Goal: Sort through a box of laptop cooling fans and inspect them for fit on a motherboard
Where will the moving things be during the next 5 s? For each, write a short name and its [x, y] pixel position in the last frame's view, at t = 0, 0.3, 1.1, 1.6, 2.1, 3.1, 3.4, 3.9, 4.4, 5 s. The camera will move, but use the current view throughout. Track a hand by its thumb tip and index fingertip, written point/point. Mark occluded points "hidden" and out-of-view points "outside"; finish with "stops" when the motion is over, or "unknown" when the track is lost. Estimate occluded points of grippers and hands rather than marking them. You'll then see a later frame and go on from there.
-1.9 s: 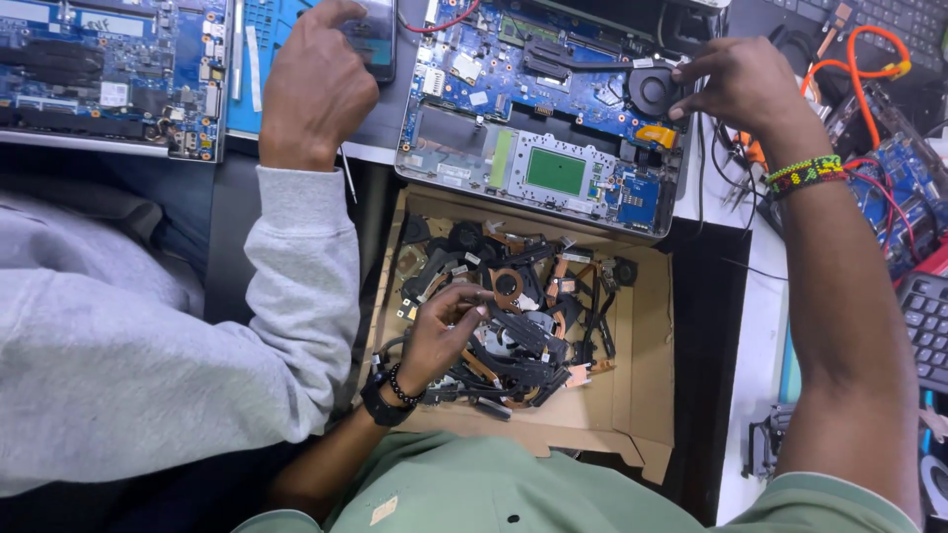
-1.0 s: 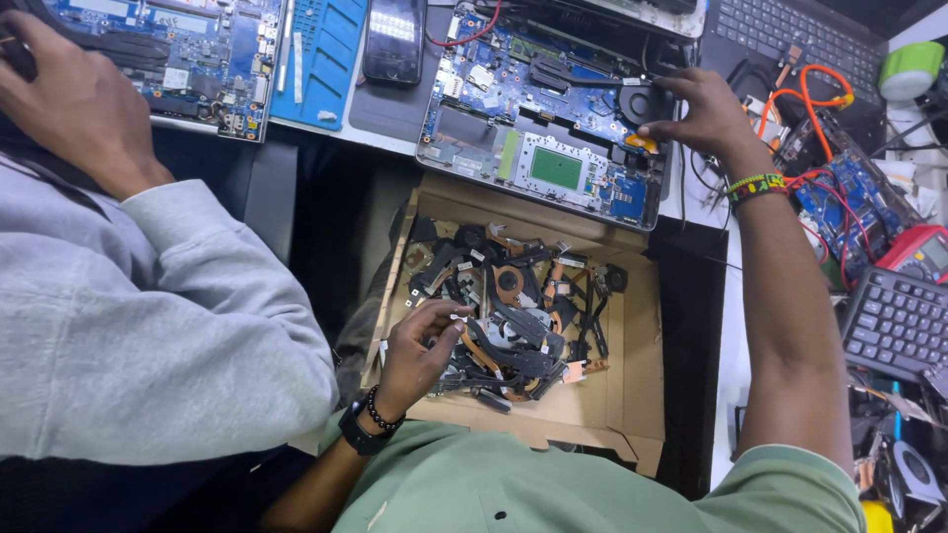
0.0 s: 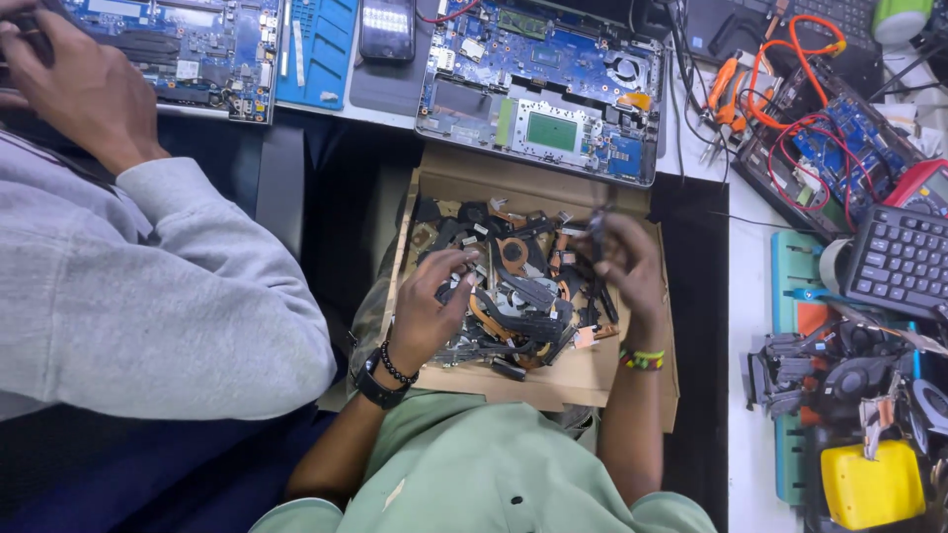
black fan with black heat pipe: [598, 237] [535, 334] [510, 360] stops
silver heatsink plate with curved copper pipe: hidden hidden [896, 417] [896, 417] [921, 443] [918, 438] outside [643, 282] [525, 294] [525, 294]
dark fan with grey hub and heat pipe: hidden hidden [821, 383] [821, 383] [821, 383] [821, 383] [821, 383] [821, 383] [821, 383] [765, 366]
left hand: [471, 276]/[477, 254] [467, 265]/[471, 234] [805, 390]/[790, 330] [775, 358]/[760, 336] [754, 341]/[740, 316] [720, 348]/[730, 330] [710, 344]/[719, 330] [591, 176]/[598, 165] [612, 267]/[618, 249] [643, 333]/[652, 316]
right hand: [586, 267]/[589, 222] [536, 358]/[549, 310] [794, 436]/[796, 437] [780, 424]/[778, 419] [870, 431]/[892, 443] [876, 436]/[892, 412] outside [648, 276]/[642, 296] [719, 320]/[759, 306] [764, 377]/[806, 389]

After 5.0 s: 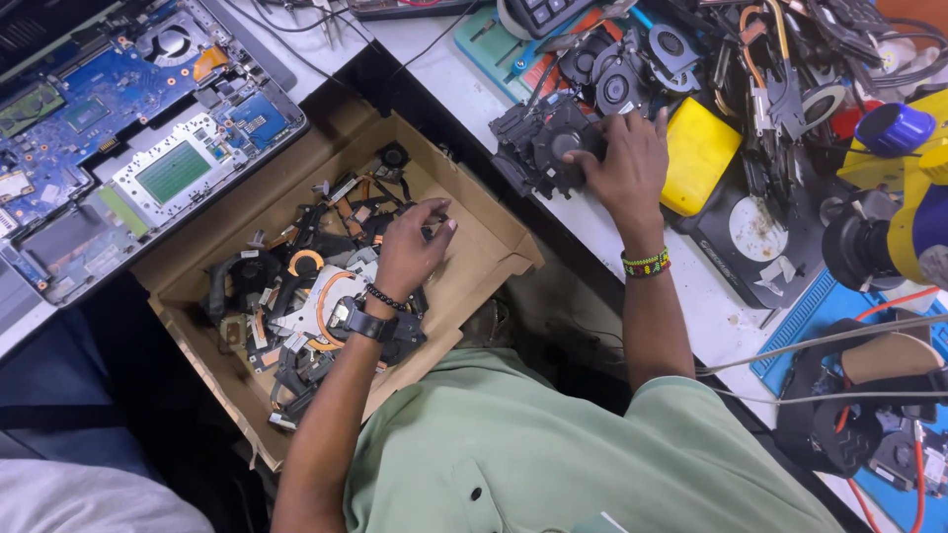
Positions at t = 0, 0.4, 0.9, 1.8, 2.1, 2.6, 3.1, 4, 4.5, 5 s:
dark fan with grey hub and heat pipe: [564, 145] [526, 164] [333, 310] [318, 303] stops
black fan with white label and long heat pipe: [615, 87] [615, 87] [615, 87] [586, 153] [562, 186] [448, 188] [340, 207] [237, 22] hidden hidden
left hand: [452, 225]/[448, 203] [460, 196]/[451, 172] [323, 306]/[301, 289] [558, 236]/[551, 219] [521, 283]/[524, 256] [357, 276]/[336, 227] [222, 292]/[195, 267] [249, 382]/[239, 365] [273, 376]/[256, 359] [278, 381]/[262, 367]
right hand: [564, 159]/[600, 135] [539, 156]/[552, 132] [487, 184]/[519, 129] [561, 215]/[545, 197] [598, 208]/[590, 200] [507, 195]/[509, 183] [396, 193]/[384, 183] outside unknown

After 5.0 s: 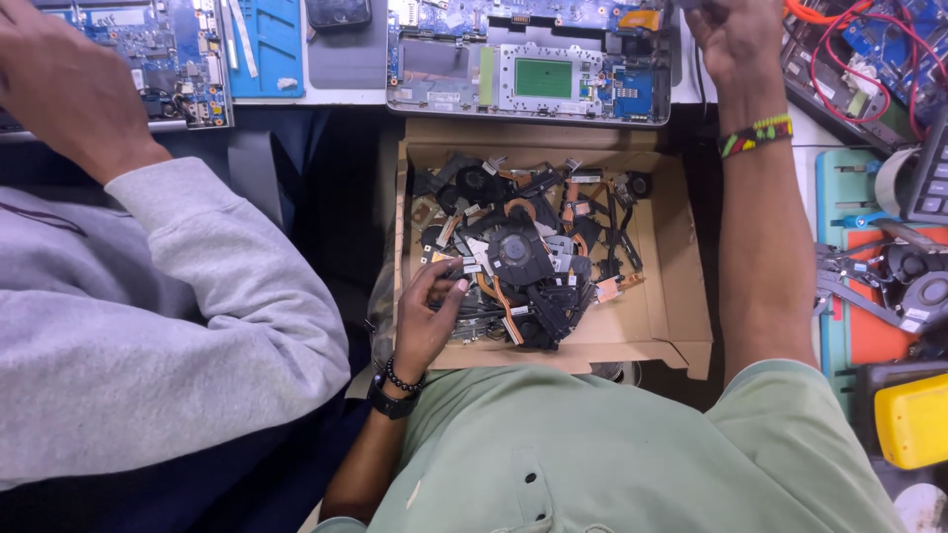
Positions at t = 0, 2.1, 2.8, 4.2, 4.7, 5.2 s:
black fan with white label and long heat pipe: hidden [568, 279] [554, 252] stops
dark grey fan with white label and straight heat pipe: [930, 292] [740, 224] [542, 156] outside [660, 31] [666, 106]
left hand: [462, 283]/[458, 262] [543, 290]/[550, 240] [484, 287]/[485, 234] [471, 265]/[477, 245] [479, 267]/[486, 245] [437, 257]/[438, 235]
right hand: outside [755, 252]/[752, 242] [620, 207]/[628, 156] outside unknown

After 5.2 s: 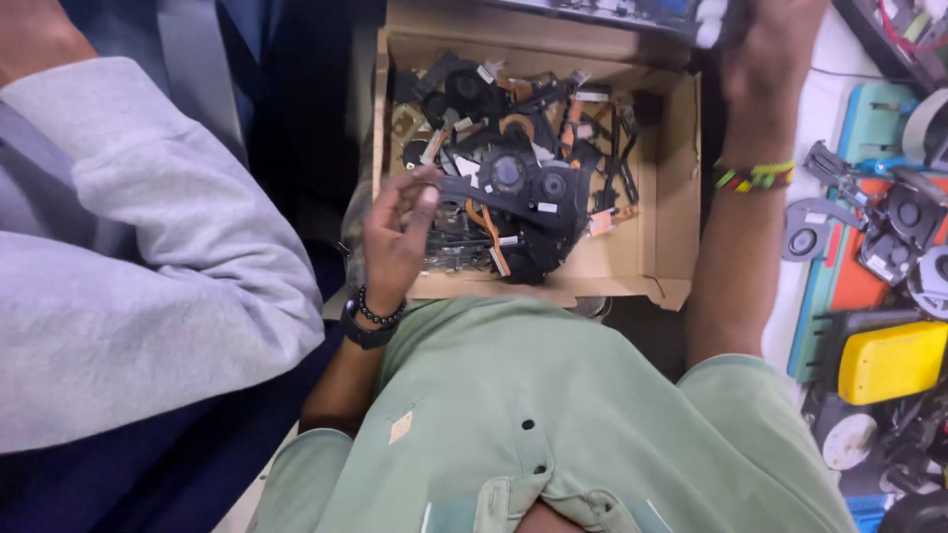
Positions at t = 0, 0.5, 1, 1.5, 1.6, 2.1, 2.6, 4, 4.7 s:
black fan with white label and long heat pipe: [554, 185] [554, 185] [547, 160] [547, 96] stops
dark grey fan with white label and straight heat pipe: [721, 21] [593, 166] stops
silver and black fan with black heat pipe: [804, 238] [804, 238] [791, 228] [881, 256] [926, 288] outside outside outside [565, 226]
left hand: [429, 193]/[432, 166] [515, 247]/[519, 202] [494, 191]/[533, 151] [544, 174]/[550, 155] [559, 190]/[564, 170] [574, 227]/[579, 202] [602, 257]/[615, 225] [475, 174]/[459, 136] [527, 245]/[538, 199]
right hand: outside [601, 205]/[641, 171] [767, 219]/[827, 208] [871, 278]/[881, 250] [931, 306]/[942, 287] outside outside outside [766, 273]/[806, 238]

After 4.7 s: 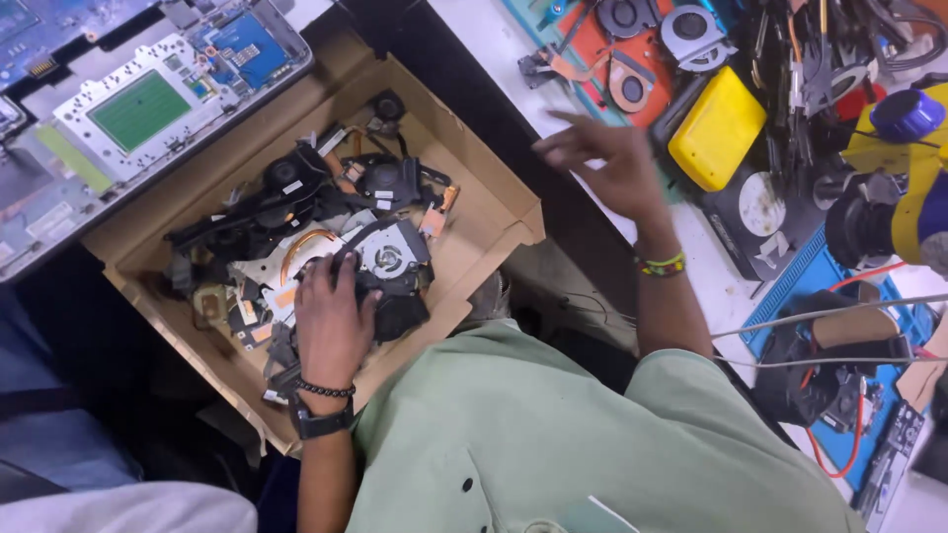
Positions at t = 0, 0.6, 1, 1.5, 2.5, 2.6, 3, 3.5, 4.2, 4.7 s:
silver and black fan with black heat pipe: [388, 258] [385, 218] [427, 210] [441, 185] stops
small copper-cased fan: [631, 89] [639, 80] [662, 96] [469, 222] [391, 220] [395, 221] [405, 220] [400, 218] [392, 214] [392, 214]
black fan with silver underside and copper heat pipe: [625, 13] [625, 13] [625, 13] [625, 13] [625, 13] [627, 18] [765, 3] [398, 219] [367, 341] [329, 324]
left hand: [379, 295]/[349, 257] [382, 250]/[347, 207] [394, 238]/[402, 189] [320, 196]/[328, 165] [389, 246]/[383, 220] [398, 247]/[393, 221] [425, 248]/[422, 225] [370, 248]/[305, 201] [343, 281]/[346, 247] [275, 297]/[284, 213]
right hand: [547, 161]/[542, 111] [613, 100]/[636, 62] [629, 110]/[667, 53] [457, 242]/[451, 198] [526, 120]/[560, 77] [565, 97]/[577, 84] outside [500, 133]/[482, 126] [514, 309]/[380, 194] [366, 331]/[321, 239]

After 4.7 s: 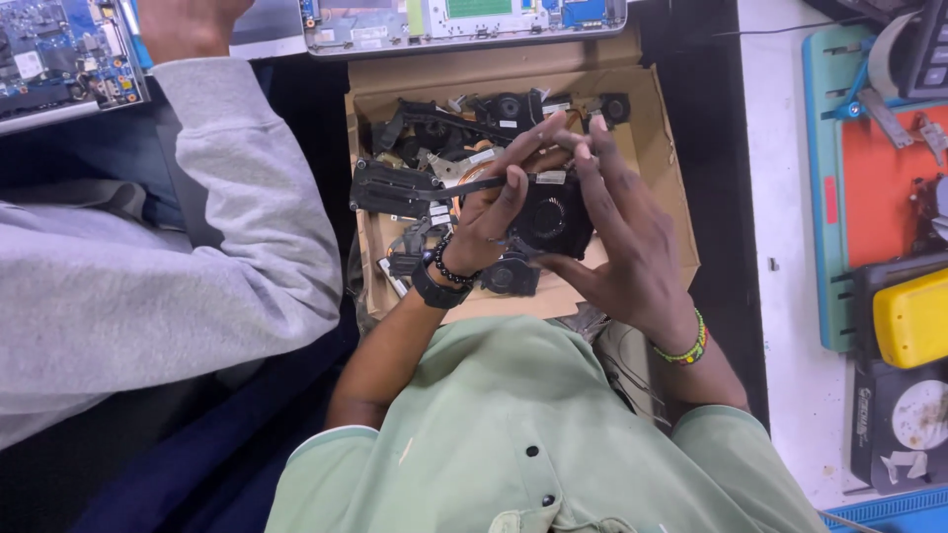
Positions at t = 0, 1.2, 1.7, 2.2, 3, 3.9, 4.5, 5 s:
black fan with silver underside and copper heat pipe: [545, 218] hidden outside [582, 40] [561, 239] stops
rounded silver fan: hidden hidden hidden hidden hidden [544, 233] [494, 213] [494, 213]
left hand: [518, 171]/[560, 116] [443, 188]/[451, 180] [452, 184]/[460, 175] [437, 183]/[437, 163] [438, 206]/[435, 190] [507, 205]/[504, 190] [491, 216]/[490, 202] [468, 214]/[472, 200]

